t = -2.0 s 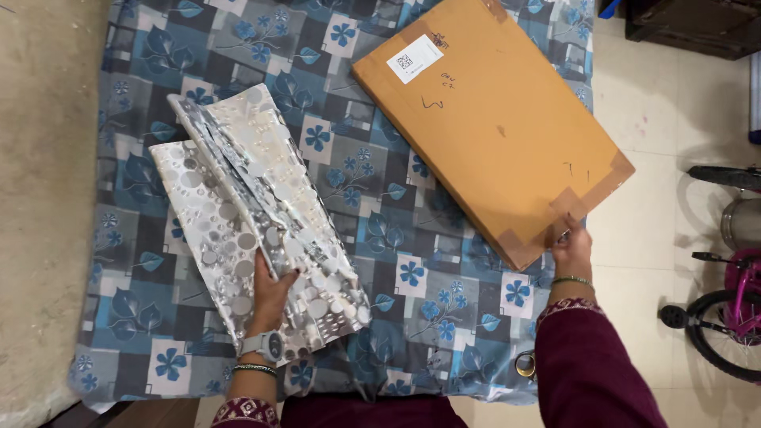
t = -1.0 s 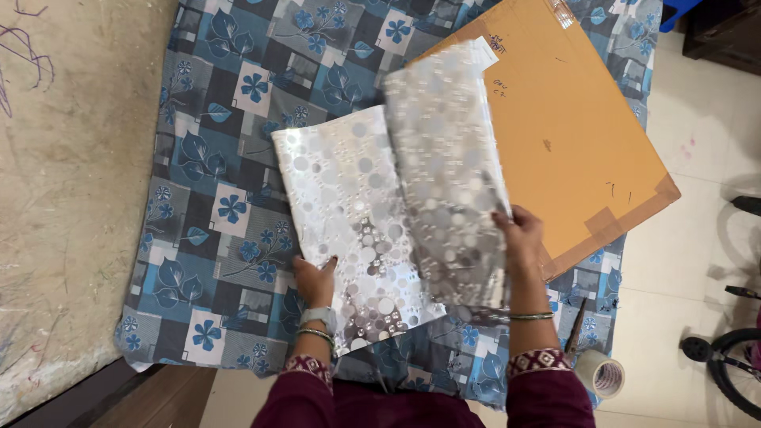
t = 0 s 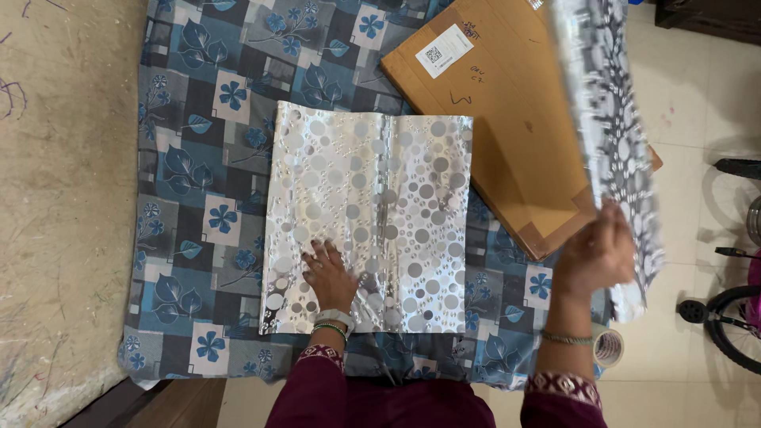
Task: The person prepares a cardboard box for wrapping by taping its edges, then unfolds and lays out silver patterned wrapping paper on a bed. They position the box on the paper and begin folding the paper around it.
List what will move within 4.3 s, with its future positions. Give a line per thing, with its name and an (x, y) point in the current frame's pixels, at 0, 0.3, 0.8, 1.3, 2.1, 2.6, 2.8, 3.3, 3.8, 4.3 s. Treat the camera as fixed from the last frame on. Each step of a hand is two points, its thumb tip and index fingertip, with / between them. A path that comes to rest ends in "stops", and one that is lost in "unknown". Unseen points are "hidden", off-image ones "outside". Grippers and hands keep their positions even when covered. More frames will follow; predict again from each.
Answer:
silver dotted wrapping paper sheet: (369, 220) (369, 218) (326, 181) (329, 184) (299, 207) (286, 201) (288, 200) (273, 204) (269, 212) (261, 208)
silver dotted wrapping paper sheet: (609, 149) (552, 146) (550, 153) (550, 153) (550, 153) (550, 153) (550, 153) (550, 153) (540, 150) (530, 152)
left hand: (346, 271)/(325, 241) (313, 258)/(306, 244) (179, 126)/(176, 112) (252, 48)/(250, 14) (333, 268)/(328, 239) (272, 292)/(278, 255) (296, 287)/(292, 256) (355, 304)/(348, 271) (382, 282)/(375, 257) (392, 271)/(388, 248)
right hand: (607, 225)/(603, 204) (524, 192)/(537, 181) (430, 233)/(433, 238) (341, 318)/(341, 331) (365, 259)/(380, 227) (383, 283)/(414, 254) (387, 288)/(402, 270) (409, 274)/(416, 271) (582, 224)/(630, 213) (584, 204)/(598, 203)

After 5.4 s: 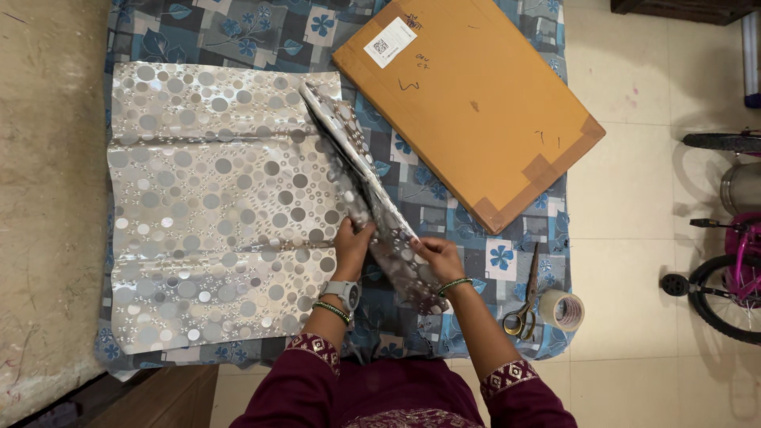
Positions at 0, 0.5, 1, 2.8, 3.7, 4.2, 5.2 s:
silver dotted wrapping paper sheet: (375, 202) (372, 283) (355, 281) (354, 239) (381, 223) (376, 218) (398, 202)
silver dotted wrapping paper sheet: hidden (392, 189) (379, 190) (501, 104) (243, 113) (215, 108) (227, 148)
left hand: (373, 224)/(364, 221) (322, 239)/(322, 243) (326, 246)/(322, 244) (270, 252)/(248, 254) (165, 186)/(132, 185) (110, 114)/(85, 102) (373, 264)/(355, 237)
right hand: (414, 244)/(411, 244) (494, 229)/(502, 226) (460, 239)/(476, 236) (405, 153)/(396, 144) (448, 259)/(476, 271) (480, 234)/(483, 250) (453, 247)/(460, 253)

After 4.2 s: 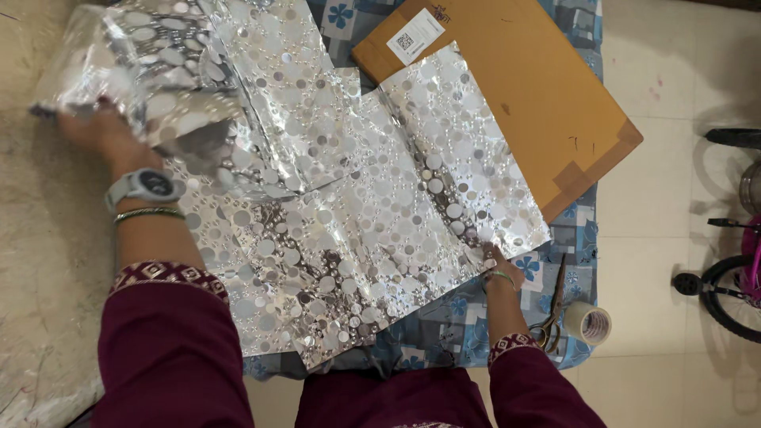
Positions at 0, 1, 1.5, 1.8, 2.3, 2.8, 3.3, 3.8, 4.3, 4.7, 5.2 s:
silver dotted wrapping paper sheet: (386, 220) (410, 206) (456, 219) (448, 216) (425, 205) (378, 272) (352, 259) (396, 207) (419, 188) (428, 208) (438, 204)
silver dotted wrapping paper sheet: (214, 95) (227, 143) stops
left hand: (98, 106)/(67, 91) (384, 271)/(365, 242) (338, 264)/(332, 245) (320, 252)/(309, 234) (357, 262)/(353, 239) (296, 252)/(281, 236) (265, 225)/(243, 210) (300, 176)/(280, 157) (376, 194)/(355, 167) (394, 228)/(372, 198) (387, 225)/(368, 198)
right hand: (495, 242)/(497, 257) (466, 253)/(472, 258) (567, 231)/(564, 247) unknown

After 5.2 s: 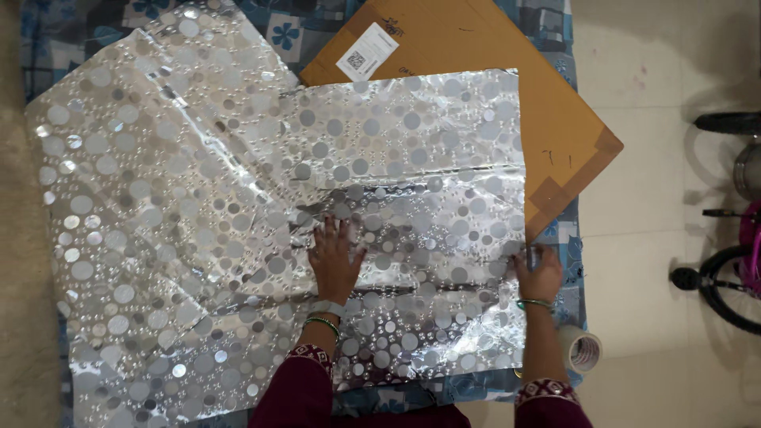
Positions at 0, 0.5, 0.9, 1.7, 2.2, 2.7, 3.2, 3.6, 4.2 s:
silver dotted wrapping paper sheet: (410, 228) (412, 218) (426, 210) (418, 239) stops
silver dotted wrapping paper sheet: (167, 172) (167, 154) (146, 116) outside outside (148, 95) (221, 169) (173, 279) (230, 323)
left hand: (361, 249)/(339, 220) (235, 233)/(226, 239) (159, 185)/(172, 183) outside outside outside outside outside outside
right hand: (515, 260)/(537, 247) (367, 264)/(382, 227) (378, 259)/(388, 227) (245, 108)/(301, 9) (288, 43)/outside outside (503, 78)/(489, 73) (507, 205)/(487, 111) (531, 232)/(517, 174)

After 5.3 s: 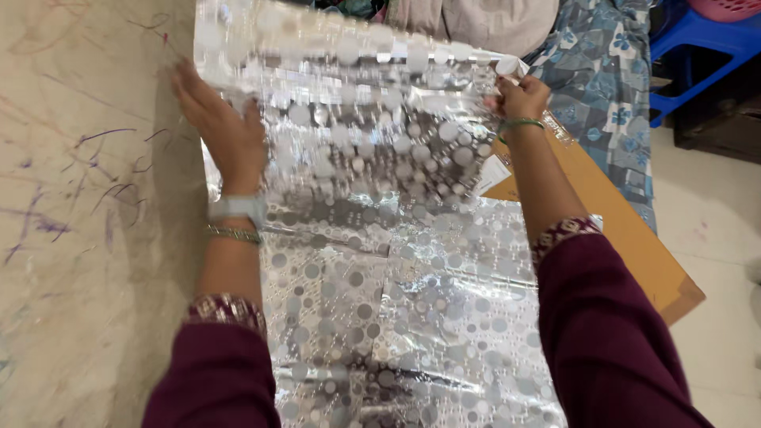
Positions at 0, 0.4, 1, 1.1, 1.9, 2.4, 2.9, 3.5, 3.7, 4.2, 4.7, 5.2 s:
flat brown cardboard box: (589, 208) (589, 208) (589, 208) (589, 208) (603, 233) (709, 210) (693, 364) (377, 388) (370, 392) (367, 347) (336, 334) (317, 320)
silver dotted wrapping paper sheet: (476, 327) (476, 327) (476, 327) (476, 327) (476, 327) (476, 327) (476, 327) (476, 327) (476, 327) outside (451, 339) (473, 330)
silver dotted wrapping paper sheet: (357, 107) (337, 88) (316, 131) stops
left hand: (253, 103)/(182, 67) (357, 248)/(340, 218) (386, 334)/(374, 298) (391, 360)/(375, 317) (395, 386)/(378, 343) (394, 380)/(383, 342) (388, 336)/(386, 323) outside outside outside outside outside
right hand: (500, 80)/(501, 80) (453, 74)/(457, 72) (524, 275)/(542, 262) (589, 332)/(608, 334) (660, 294)/(659, 291) outside outside outside outside outside (457, 388)/(455, 384) (570, 337)/(568, 338)

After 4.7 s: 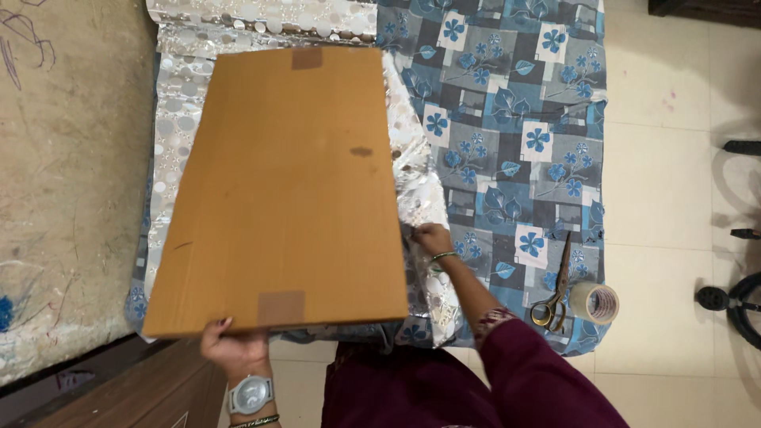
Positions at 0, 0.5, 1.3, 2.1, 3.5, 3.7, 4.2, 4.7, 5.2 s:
flat brown cardboard box: (291, 184) (280, 188) (294, 170) (323, 154) (320, 164) (325, 160) (325, 166) (322, 167) (318, 169)
silver dotted wrapping paper sheet: (419, 214) (441, 206) (463, 185) (460, 172) stops
left hand: (227, 321)/(219, 296) (239, 317)/(228, 295) (249, 295)/(241, 280) (276, 260)/(280, 259) (270, 276)/(270, 273) (270, 273)/(270, 272) (247, 277)/(221, 275) (251, 281)/(229, 277) (247, 282)/(232, 281)
right hand: (413, 236)/(412, 235) (515, 185)/(515, 189) (522, 209)/(530, 206) (496, 184)/(501, 153) (465, 180)/(492, 150) (432, 202)/(446, 185) (385, 254)/(390, 248) (380, 256)/(388, 249) (385, 256)/(388, 254)

